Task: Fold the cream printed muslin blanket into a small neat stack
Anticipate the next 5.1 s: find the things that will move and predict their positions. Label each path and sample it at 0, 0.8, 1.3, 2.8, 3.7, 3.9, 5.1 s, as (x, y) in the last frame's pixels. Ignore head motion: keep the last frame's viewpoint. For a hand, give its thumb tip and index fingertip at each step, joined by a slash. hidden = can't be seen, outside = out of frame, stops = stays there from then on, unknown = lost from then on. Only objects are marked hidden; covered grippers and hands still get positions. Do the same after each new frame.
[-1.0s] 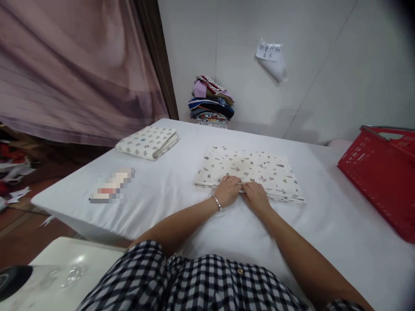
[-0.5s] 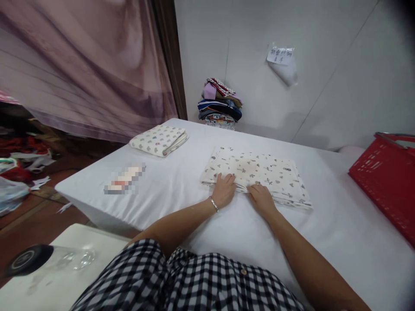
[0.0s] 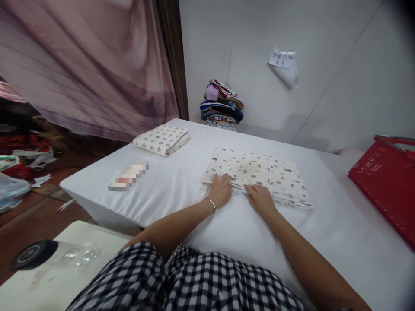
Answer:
cream printed muslin blanket: (257, 175) (254, 174) (252, 172) (247, 171) (245, 172) (245, 172) (251, 173)
left hand: (229, 189)/(230, 190) (209, 185)/(214, 181) (202, 183)/(210, 181) (242, 190)/(246, 186) (242, 190)/(246, 186) (242, 190)/(247, 187) (242, 193)/(247, 192)
right hand: (250, 193)/(244, 186) (250, 193)/(244, 190) (249, 193)/(243, 189) (311, 200)/(311, 203) (299, 194)/(308, 200) (301, 193)/(305, 199) (307, 195)/(309, 198)

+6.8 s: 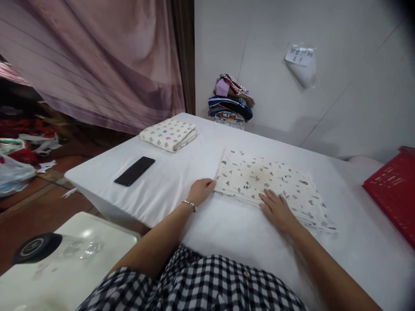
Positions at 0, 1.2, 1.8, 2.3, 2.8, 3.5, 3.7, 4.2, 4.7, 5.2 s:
cream printed muslin blanket: (268, 184) (268, 184) (269, 185) (267, 183) (264, 180) (260, 180) (255, 180) (256, 182) (256, 181) (261, 181)
left hand: (214, 182)/(214, 189) (214, 163)/(216, 163) (224, 151)/(225, 148) (221, 148)/(223, 149) (227, 147)/(229, 145) (238, 166)/(237, 157) (236, 172)/(235, 163) stops

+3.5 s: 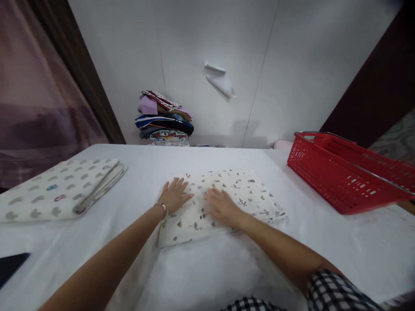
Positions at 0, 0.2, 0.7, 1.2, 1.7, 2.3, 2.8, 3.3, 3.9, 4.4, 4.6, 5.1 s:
cream printed muslin blanket: (219, 200) (215, 201) (217, 202) (216, 201) (221, 199) (220, 200) (223, 200) (225, 198) (249, 190) (250, 193) (249, 192) (247, 190)
left hand: (191, 195)/(188, 183) (191, 202)/(188, 190) (192, 202)/(189, 190) (192, 202)/(189, 190) (193, 202)/(189, 189) (176, 212)/(166, 201) unknown
right hand: (206, 210)/(203, 197) (238, 189)/(239, 180) (223, 184)/(223, 174) (218, 182)/(218, 174) (221, 199)/(220, 188) (253, 201)/(253, 192) (239, 205)/(238, 194) (224, 206)/(222, 195) (272, 179)/(251, 181) (261, 186)/(255, 189) (261, 186)/(256, 180) (260, 187)/(264, 180)

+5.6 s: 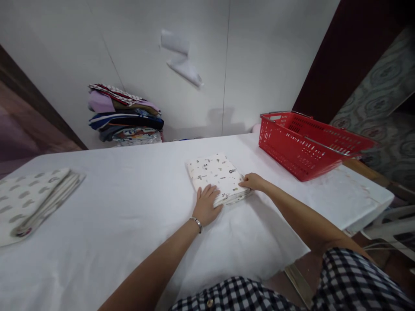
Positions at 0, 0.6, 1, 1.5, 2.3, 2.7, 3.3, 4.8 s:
cream printed muslin blanket: (217, 178) (218, 179) (219, 178) (219, 179) (206, 189) (206, 189) (189, 192) (189, 190)
left hand: (220, 205)/(221, 192) (217, 206)/(217, 193) (216, 207)/(217, 194) (217, 205)/(219, 194) (181, 206)/(181, 193) (176, 206)/(179, 197) (147, 202)/(150, 194) (195, 226)/(202, 212)
right hand: (240, 184)/(245, 186) (242, 184)/(246, 185) (244, 179)/(246, 181) (244, 183)/(244, 181) (218, 203)/(216, 194) (213, 226)/(207, 207) (184, 239)/(178, 219) (223, 174)/(226, 175)

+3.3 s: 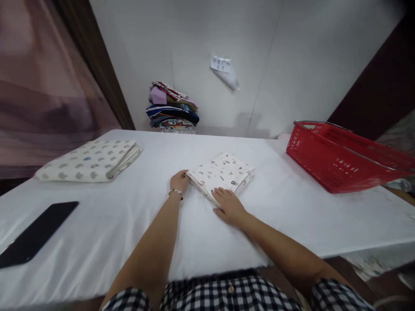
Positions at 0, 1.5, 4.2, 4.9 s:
cream printed muslin blanket: (221, 175) (220, 174) (216, 178) (214, 179)
left hand: (186, 176)/(188, 171) (225, 203)/(231, 193) (194, 181)/(190, 182) (192, 183)/(189, 181)
right hand: (215, 210)/(211, 193) (249, 168)/(251, 170) (218, 145)/(223, 147) (221, 168)/(219, 160)

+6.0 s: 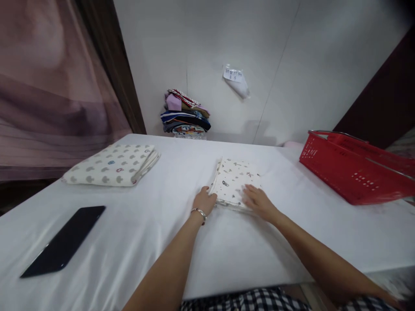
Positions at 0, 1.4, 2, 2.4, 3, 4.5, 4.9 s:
cream printed muslin blanket: (237, 183) (249, 190) (248, 190) (247, 193) stops
left hand: (214, 195)/(209, 187) (238, 214)/(232, 209) (227, 177)/(226, 184) (226, 179)/(226, 183) (223, 178)/(225, 176) (223, 169)/(222, 171) (219, 168)/(218, 171)
right hand: (244, 198)/(241, 192) (277, 209)/(268, 194) (234, 193)/(229, 184) (235, 176)/(230, 176) (229, 173)/(230, 176) (249, 173)/(247, 169) (248, 174)/(246, 170)

